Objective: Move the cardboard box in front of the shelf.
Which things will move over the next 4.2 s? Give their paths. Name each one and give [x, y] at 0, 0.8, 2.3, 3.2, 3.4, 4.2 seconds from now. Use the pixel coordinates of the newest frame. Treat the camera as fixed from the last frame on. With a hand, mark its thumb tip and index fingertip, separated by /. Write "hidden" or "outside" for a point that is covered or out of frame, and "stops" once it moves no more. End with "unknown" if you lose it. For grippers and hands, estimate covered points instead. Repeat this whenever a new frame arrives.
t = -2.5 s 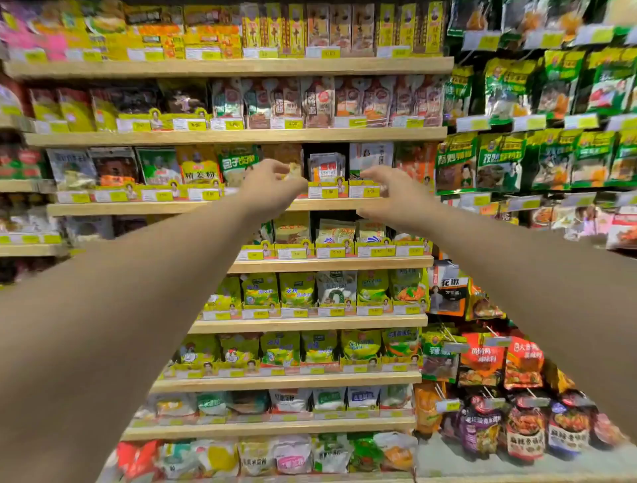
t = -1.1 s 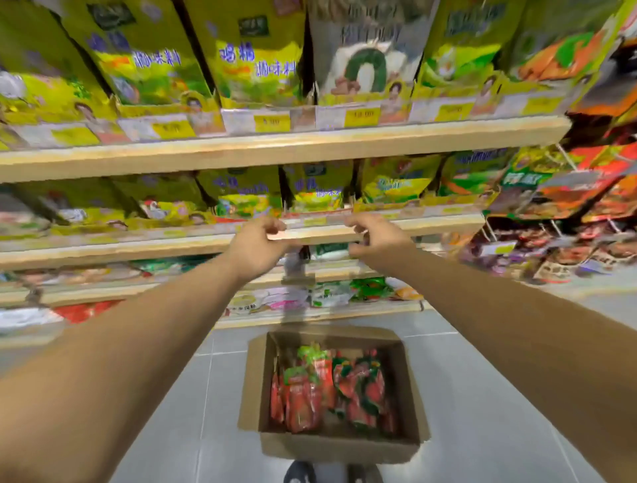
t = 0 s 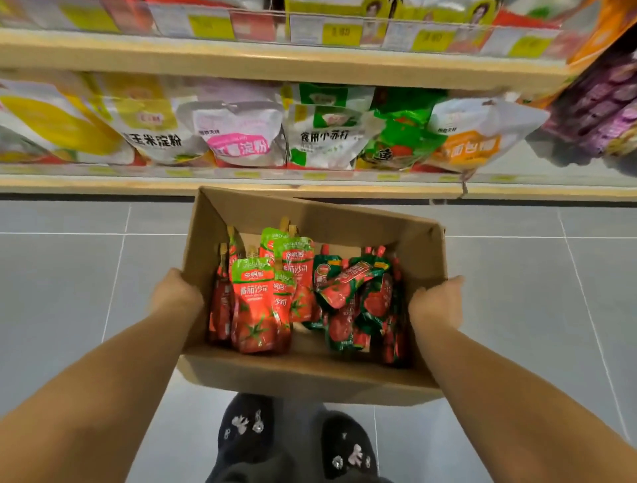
open cardboard box: [314, 297] [160, 328] hidden hidden hidden outside
dark green ketchup pouch: [348, 282] [226, 271] hidden hidden hidden hidden
red ketchup pouch with light green top: [297, 274] [151, 295] hidden hidden hidden outside
red ketchup pouch with light green top: [255, 304] [32, 395] hidden hidden hidden hidden
left hand: [193, 289]/[182, 285] outside unknown
right hand: [427, 291]/[449, 280] [407, 248]/[409, 252] unknown

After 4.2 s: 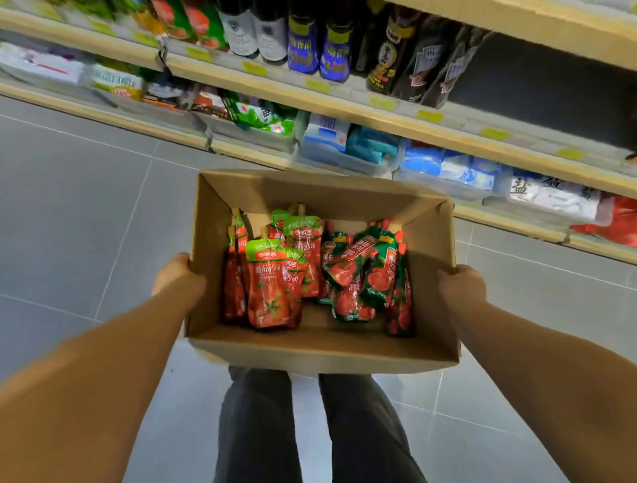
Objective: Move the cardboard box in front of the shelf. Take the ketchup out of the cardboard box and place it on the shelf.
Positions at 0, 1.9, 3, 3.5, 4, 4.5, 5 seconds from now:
open cardboard box: [323, 271] [313, 240] stops
dark green ketchup pouch: [352, 258] [339, 233] [423, 248] [546, 236] [581, 164] [597, 119] [613, 86]
red ketchup pouch with light green top: [305, 252] [305, 220] stops
red ketchup pouch with light green top: [268, 283] [274, 239] stops
left hand: [201, 275]/[196, 267] [318, 246]/[326, 243] [400, 230]/[408, 245] [516, 216]/[515, 232] [560, 144]/[557, 152] [569, 100]/[565, 102] [580, 71]/[583, 66]
right hand: [446, 270]/[444, 269] [344, 234]/[346, 238] [437, 249]/[433, 256] [564, 237]/[552, 246] [597, 165]/[579, 175] [610, 112]/[597, 116] outside/[630, 66]

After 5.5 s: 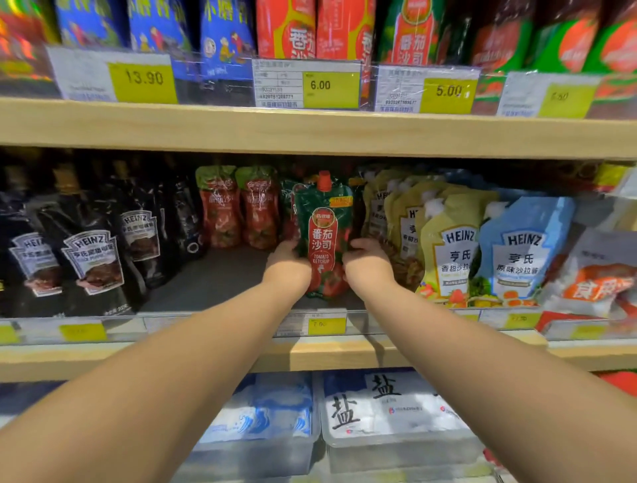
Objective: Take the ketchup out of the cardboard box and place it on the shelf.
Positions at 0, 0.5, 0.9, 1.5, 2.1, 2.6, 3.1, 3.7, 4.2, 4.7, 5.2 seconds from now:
dark green ketchup pouch: [323, 237] [339, 224] [350, 212] stops
dark green ketchup pouch: hidden hidden hidden hidden outside outside outside outside outside [203, 276] [284, 232]
right hand: [349, 259]/[348, 245] [355, 239]/[350, 240] [357, 239]/[352, 241] [300, 228]/[303, 227] outside outside outside outside [45, 427]/[36, 442] [255, 269]/[249, 275] [309, 240]/[303, 239]

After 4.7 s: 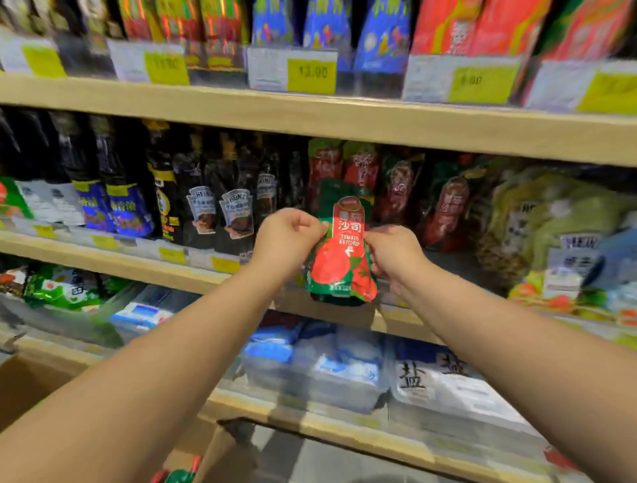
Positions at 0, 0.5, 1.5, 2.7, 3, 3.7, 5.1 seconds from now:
dark green ketchup pouch: [343, 242] [396, 211] [408, 194] hidden hidden hidden [403, 196]
red ketchup pouch with light green top: [50, 477] [50, 477] [50, 477] [50, 477] [50, 477] [65, 448] [288, 258]
left hand: [327, 220]/[322, 233] [391, 235]/[371, 210] [397, 225]/[400, 223] [103, 396]/[104, 383] [77, 461]/[77, 454] [69, 461]/[76, 444] [276, 239]/[277, 250]
right hand: [364, 238]/[361, 244] [411, 219]/[405, 217] [408, 216]/[402, 213] [133, 379]/[133, 372] [107, 442]/[106, 436] [107, 436]/[117, 434] [319, 242]/[322, 264]

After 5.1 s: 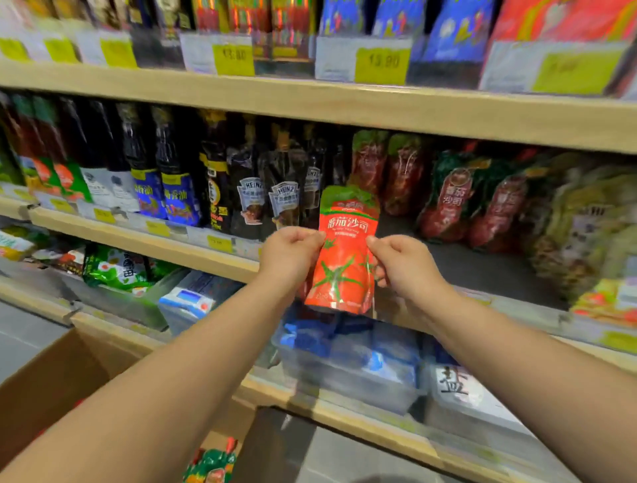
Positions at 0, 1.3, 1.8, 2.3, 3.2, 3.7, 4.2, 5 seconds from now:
red ketchup pouch with light green top: [344, 251] [396, 193] [404, 182] [410, 181] stops
red ketchup pouch with light green top: hidden hidden hidden hidden [67, 465] [79, 473] [108, 432] [266, 285]
left hand: [325, 232]/[327, 242] [390, 225]/[384, 222] [390, 216]/[395, 209] [334, 207]/[350, 190] [88, 432]/[92, 431] [67, 461]/[59, 467] [101, 434]/[105, 435] [244, 272]/[245, 285]
right hand: [368, 237]/[371, 259] [413, 209]/[402, 215] [416, 211]/[409, 211] [357, 198]/[360, 200] [125, 410]/[121, 408] [95, 476]/[88, 480] [122, 427]/[117, 437] [289, 279]/[284, 292]

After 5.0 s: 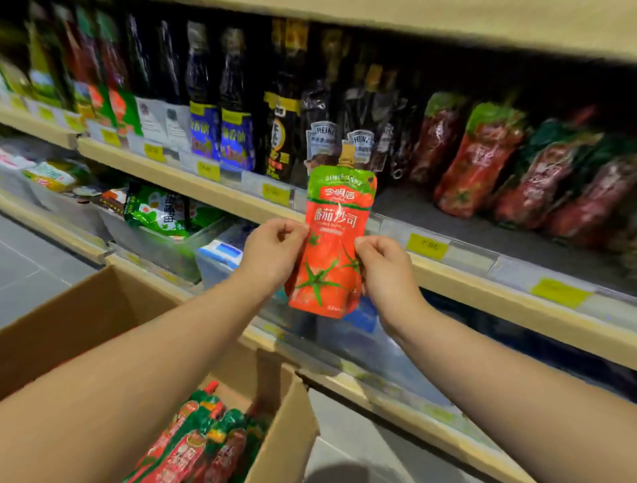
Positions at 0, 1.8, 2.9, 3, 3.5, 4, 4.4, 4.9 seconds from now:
red ketchup pouch with light green top: [333, 239] [433, 147] [450, 140] [450, 140] hidden hidden hidden hidden
dark green ketchup pouch: [179, 453] [179, 453] [179, 453] [179, 453] [179, 453] [191, 446] [178, 456] [190, 385]
left hand: [306, 224]/[307, 238] [417, 180]/[410, 175] [367, 190]/[375, 180] [332, 211]/[337, 202] [197, 353]/[202, 357] [178, 432]/[178, 428] [178, 405]/[175, 422] [185, 332]/[192, 345]
right hand: [355, 238]/[350, 250] [451, 173]/[433, 182] [414, 171]/[414, 179] [376, 196]/[376, 200] [222, 337]/[222, 339] [218, 405]/[221, 407] [194, 412]/[217, 403] [212, 355]/[219, 362]

